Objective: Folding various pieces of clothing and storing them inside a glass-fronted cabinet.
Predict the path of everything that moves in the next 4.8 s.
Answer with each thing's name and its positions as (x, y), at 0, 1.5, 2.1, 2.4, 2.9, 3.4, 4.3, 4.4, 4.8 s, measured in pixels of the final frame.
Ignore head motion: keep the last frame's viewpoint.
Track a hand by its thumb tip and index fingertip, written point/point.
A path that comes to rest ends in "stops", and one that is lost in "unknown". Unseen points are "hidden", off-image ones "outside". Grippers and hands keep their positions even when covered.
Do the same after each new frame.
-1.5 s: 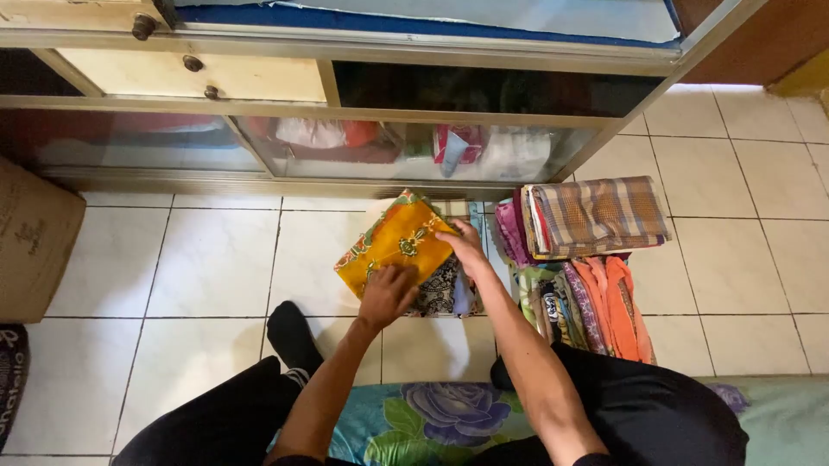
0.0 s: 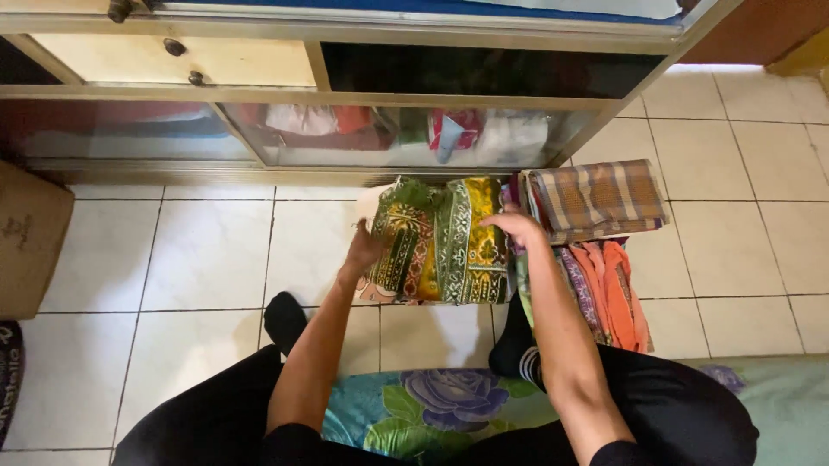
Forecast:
yellow and green patterned fringed mat: (434, 242) (411, 233) (418, 223) (422, 234) (425, 228) (427, 232) (421, 231) (424, 233) (412, 228)
left hand: (394, 234)/(374, 220) (373, 230)/(345, 213) (345, 220)/(323, 207) (352, 229)/(345, 223) (328, 213)/(321, 210) (424, 230)/(407, 204) (466, 258)/(462, 230) (465, 255)/(461, 230) (402, 196)/(421, 203)
right hand: (474, 222)/(505, 208) (428, 223)/(458, 206) (498, 206)/(500, 207) (476, 219)/(486, 217) (517, 205)/(523, 199) (424, 221)/(428, 201) (488, 232)/(495, 242) (487, 229)/(495, 235) (441, 231)/(442, 228)

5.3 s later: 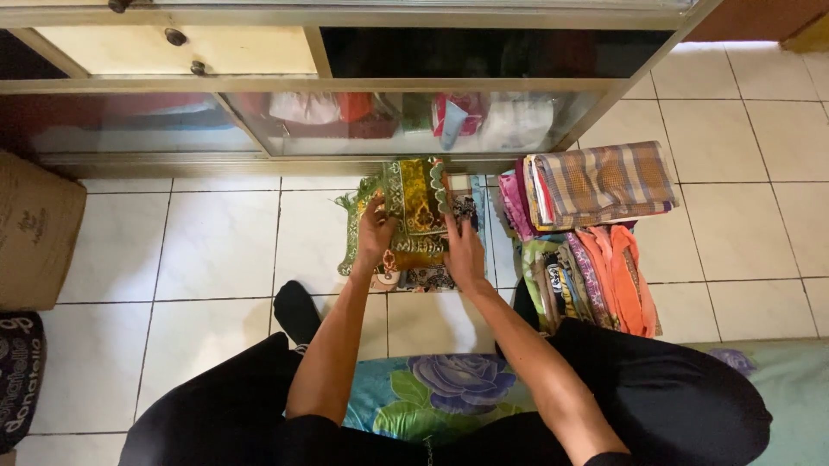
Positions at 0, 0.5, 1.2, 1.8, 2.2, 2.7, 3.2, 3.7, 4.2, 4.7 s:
yellow and green patterned fringed mat: (405, 217) (400, 218) (407, 222) (419, 223) (411, 217) (421, 217) (416, 218) (429, 190) (439, 194) (445, 201)
left hand: (396, 222)/(387, 197) (395, 233)/(382, 209) (426, 235)/(427, 211) (415, 199)/(400, 170) (410, 220)/(394, 190) (436, 229)/(438, 212) (374, 236)/(368, 247) (450, 201)/(440, 191) (457, 213)/(461, 205) (436, 233)/(424, 212)
right hand: (450, 249)/(448, 210) (430, 225)/(450, 213) (463, 212)/(462, 213) (453, 238)/(466, 219) (441, 218)/(456, 205) (477, 220)/(489, 208) (466, 220)/(472, 207) (454, 213)/(469, 190) (462, 205)/(475, 198) (411, 206)/(429, 219)

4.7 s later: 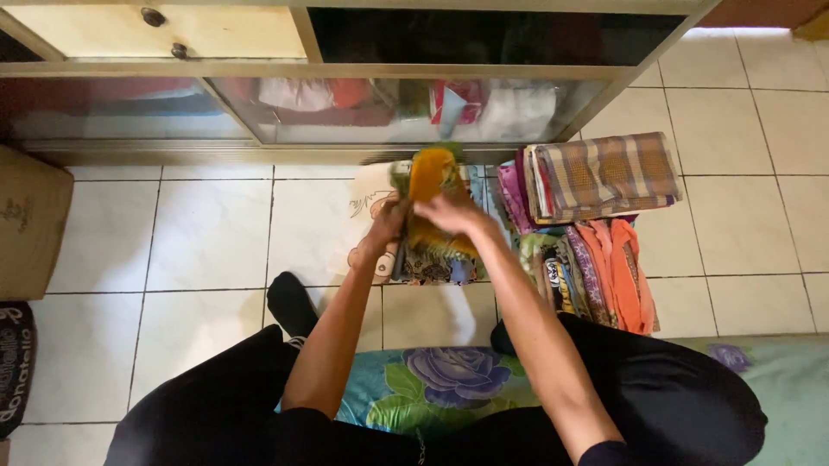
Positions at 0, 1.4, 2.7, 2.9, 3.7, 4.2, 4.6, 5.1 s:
yellow and green patterned fringed mat: (437, 197) (420, 182) (380, 147) (383, 58) outside outside outside outside
left hand: (427, 229)/(415, 207) (415, 208)/(385, 192) (384, 206)/(327, 158) (377, 163)/(317, 89) outside outside outside outside
right hand: (401, 202)/(420, 215) (434, 198)/(457, 175) (393, 222)/(424, 129) (437, 178)/(462, 67) outside outside outside outside

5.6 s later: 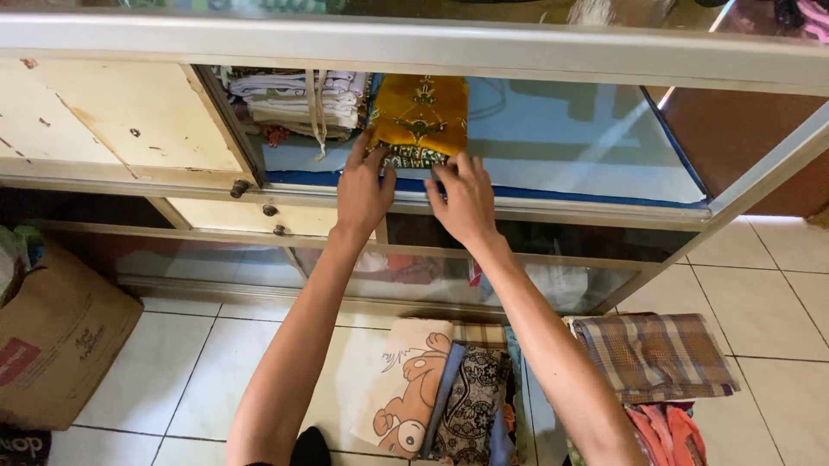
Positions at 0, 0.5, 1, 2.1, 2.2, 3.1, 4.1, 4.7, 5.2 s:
yellow and green patterned fringed mat: (420, 118) (417, 119) (415, 108) (413, 105) (413, 107) (410, 105) (412, 143) hidden hidden
cream cartoon bear print cloth: (409, 388) (409, 388) (409, 388) (409, 388) (409, 388) (409, 388) (409, 388) (414, 369) (424, 376)
left hand: (389, 162)/(390, 150) (405, 183)/(402, 171) (409, 168)/(403, 154) (408, 160)/(399, 119) (408, 157)/(398, 125) (411, 156)/(397, 135) (430, 260)/(441, 258) (416, 405)/(399, 377) (419, 385)/(425, 360)
right hand: (427, 178)/(436, 175) (425, 176)/(439, 171) (416, 166)/(434, 146) (414, 163)/(435, 127) (415, 160)/(432, 133) (418, 160)/(434, 138) (454, 243)/(451, 245) (461, 402)/(455, 398) (469, 382)/(466, 376)

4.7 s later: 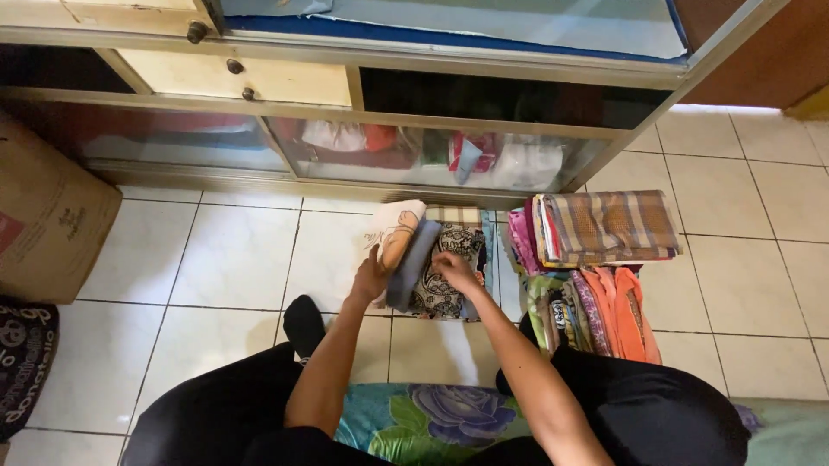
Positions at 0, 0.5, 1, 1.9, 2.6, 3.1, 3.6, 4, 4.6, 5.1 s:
cream cartoon bear print cloth: (392, 239) (400, 238) (436, 244) (435, 261) (432, 253) (432, 256) (425, 252) (428, 244) stops
left hand: (394, 267)/(379, 247) (395, 243)/(401, 224) (415, 225)/(431, 217) (395, 277)/(391, 254) (447, 272)/(418, 241) (399, 277)/(392, 282) (401, 274)/(385, 254) (384, 250)/(363, 237) (390, 269)/(372, 270) (383, 257)/(372, 256)
right hand: (435, 263)/(430, 261) (441, 241)/(440, 239) (488, 211)/(475, 209) (469, 240)/(483, 235) (433, 246)/(437, 222) (448, 238)/(459, 215) (472, 224)/(476, 226) (473, 257)/(491, 241) (474, 253)/(488, 260) (474, 266)/(487, 250)

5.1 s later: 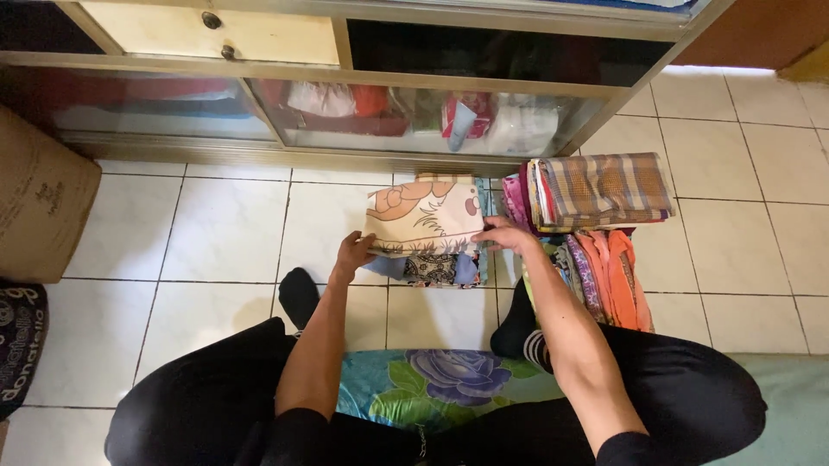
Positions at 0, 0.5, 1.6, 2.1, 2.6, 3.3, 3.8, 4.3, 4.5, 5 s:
cream cartoon bear print cloth: (425, 217) (421, 219) (416, 210) (424, 221) (428, 225) (441, 226) (427, 200) (422, 204) (424, 208) (438, 223)
left hand: (374, 232)/(363, 232) (371, 248)/(347, 238) (407, 202)/(392, 182) (384, 218)/(364, 212) (383, 216)/(364, 215) (434, 238)/(403, 222) (415, 212)/(388, 198) (449, 224)/(417, 201) (444, 217)/(422, 198) (439, 230)/(407, 215)
right hand: (469, 239)/(481, 223) (473, 234)/(482, 224) (419, 198)/(429, 177) (445, 194)/(456, 190) (473, 217)/(476, 208) (461, 234)/(472, 228) (446, 224)/(459, 203) (432, 232)/(436, 198) (449, 222)/(441, 201) (461, 232)/(470, 224)

